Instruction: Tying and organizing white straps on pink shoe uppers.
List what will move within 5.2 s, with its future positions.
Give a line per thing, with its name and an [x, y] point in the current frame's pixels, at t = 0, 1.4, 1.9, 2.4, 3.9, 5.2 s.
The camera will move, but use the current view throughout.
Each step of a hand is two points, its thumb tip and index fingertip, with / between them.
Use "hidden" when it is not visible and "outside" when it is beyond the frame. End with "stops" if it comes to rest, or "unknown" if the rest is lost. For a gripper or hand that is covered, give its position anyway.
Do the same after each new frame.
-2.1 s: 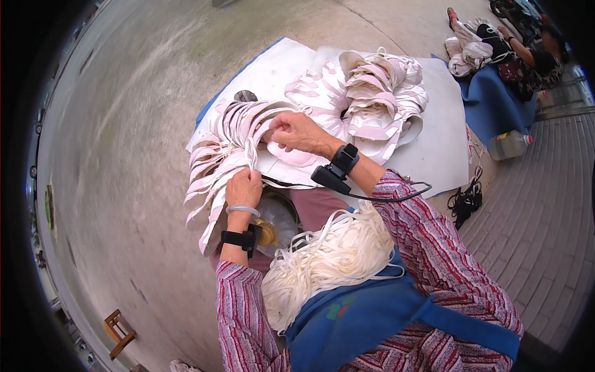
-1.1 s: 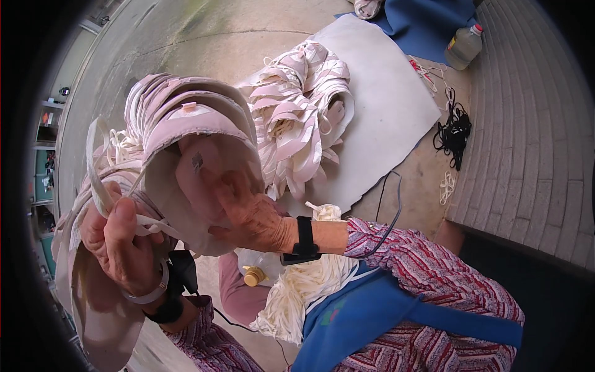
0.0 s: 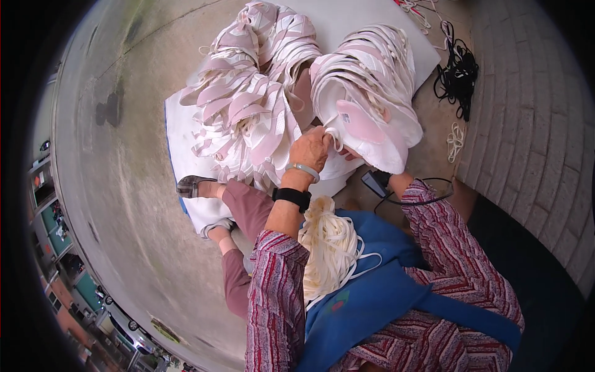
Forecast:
tied bundle of pink shoe uppers: [358, 88] [343, 72] [343, 72] [346, 85] [343, 93] [343, 89]
left hand: [328, 138]/[322, 139] [328, 128]/[323, 131] [325, 131]/[323, 130] [322, 126]/[325, 135] [331, 132]/[329, 132] [330, 137]/[330, 130]
right hand: [341, 141]/[339, 137] [349, 120]/[339, 121] [345, 111]/[338, 121] [355, 140]/[353, 143] [332, 122]/[328, 116] [324, 122]/[329, 122]

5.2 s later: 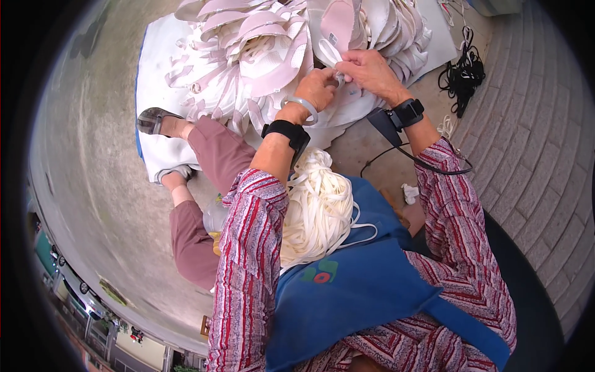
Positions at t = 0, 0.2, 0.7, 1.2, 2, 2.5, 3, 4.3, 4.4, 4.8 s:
tied bundle of pink shoe uppers: [367, 42] [369, 34] [370, 29] [371, 33] [370, 29] [365, 25] [367, 26] [354, 85] stops
left hand: [334, 86]/[336, 79] [350, 75]/[346, 76] [350, 72]/[342, 74] [344, 76]/[340, 69] [342, 73]/[337, 69] [342, 70]/[343, 74] [339, 68]/[339, 69] [245, 255]/[237, 246] [245, 259]/[240, 250] [256, 264]/[249, 257]
right hand: [340, 67]/[341, 70] [353, 56]/[355, 62] [347, 50]/[349, 58] [343, 58]/[344, 65] [350, 56]/[350, 63] [354, 53]/[357, 61] [356, 56]/[361, 65] [286, 213]/[270, 195] [293, 210]/[274, 196] [311, 209]/[301, 191]

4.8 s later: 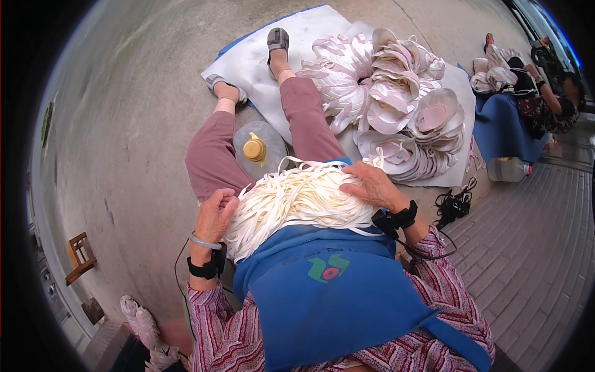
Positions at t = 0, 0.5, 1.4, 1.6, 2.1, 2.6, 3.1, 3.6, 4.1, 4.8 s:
green woven sack: hidden hidden [238, 318] [238, 318] [238, 318] [238, 318] outside [223, 359] [215, 365] outside
left hand: [237, 204]/[234, 194] [211, 179]/[215, 188] [149, 255]/[151, 249] [140, 313]/[139, 307] outside [182, 334]/[183, 342] outside outside [206, 360]/[215, 360] [200, 365]/[202, 359]
right hand: [346, 188]/[346, 172] [339, 170]/[339, 163] [340, 164]/[340, 153] [304, 140]/[303, 126] [295, 124]/[293, 125] [299, 118]/[299, 120] [299, 123]/[298, 125] [299, 124]/[298, 127] [300, 125]/[298, 127] [300, 118]/[299, 121]

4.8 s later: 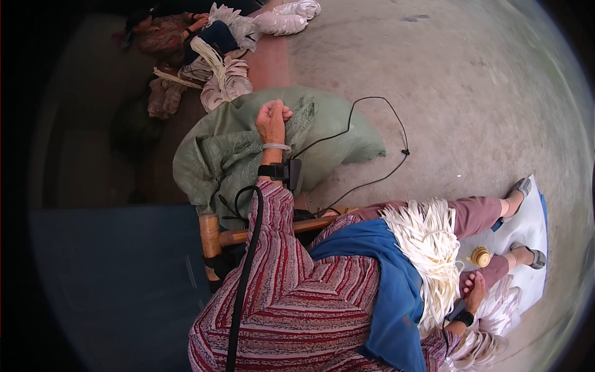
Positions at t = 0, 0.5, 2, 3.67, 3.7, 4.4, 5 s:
green woven sack: [265, 144] [272, 142] [263, 137] [249, 141] [251, 142] [263, 145] [275, 141]
left hand: [278, 101]/[282, 104] [234, 142]/[220, 150] [250, 133]/[248, 140] [201, 134]/[186, 144] [207, 135]/[192, 146] [273, 166]/[265, 165] [252, 148]/[250, 159]
right hand: [479, 275]/[476, 271] [481, 279]/[479, 275] [487, 283]/[482, 282] [509, 273]/[505, 272] [511, 271]/[507, 270] [511, 273]/[510, 266] [510, 278]/[509, 273]

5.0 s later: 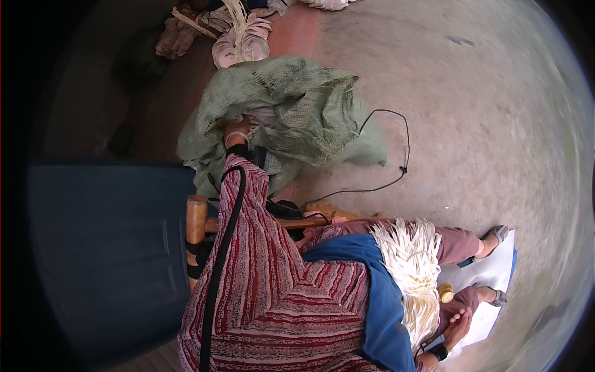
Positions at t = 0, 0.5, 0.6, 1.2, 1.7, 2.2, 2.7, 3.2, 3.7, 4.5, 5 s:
left hand: [248, 117]/[242, 127] [232, 122]/[230, 128] [236, 119]/[229, 126] [270, 96]/[256, 88] [268, 96]/[256, 90] [255, 121]/[249, 108] [263, 118]/[239, 123] [256, 136]/[262, 147] [251, 137]/[237, 141] [232, 116]/[224, 123] [220, 122]/[220, 127]

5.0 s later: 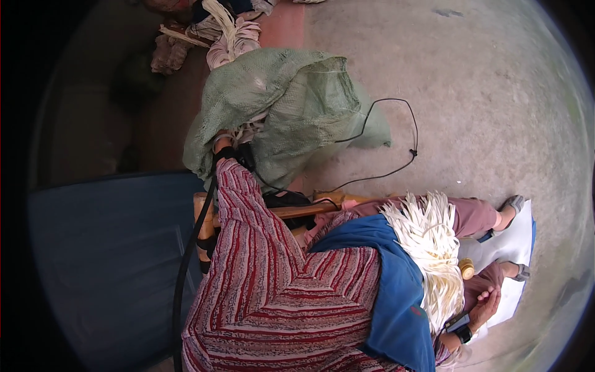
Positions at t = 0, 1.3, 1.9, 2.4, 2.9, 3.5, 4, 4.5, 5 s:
green woven sack: [277, 112] [340, 110] stops
knotted bundle of white laces: hidden [338, 165] [354, 179] [359, 143] [435, 216] [407, 198] [392, 180] [341, 163] [414, 171]
left hand: [225, 124]/[226, 129] [401, 210]/[399, 165] [363, 201]/[400, 171] [317, 122]/[328, 98] [306, 91]/[306, 88] [320, 122]/[305, 111] [373, 151]/[368, 152] [357, 178]/[363, 160] [424, 153]/[432, 164]
right hand: [496, 291]/[497, 284] [390, 228]/[398, 189] [338, 208]/[341, 173] [407, 188]/[409, 167] [464, 234]/[468, 218] [435, 239]/[436, 232] [430, 234]/[430, 229] [433, 240]/[430, 237] [454, 216]/[464, 202]

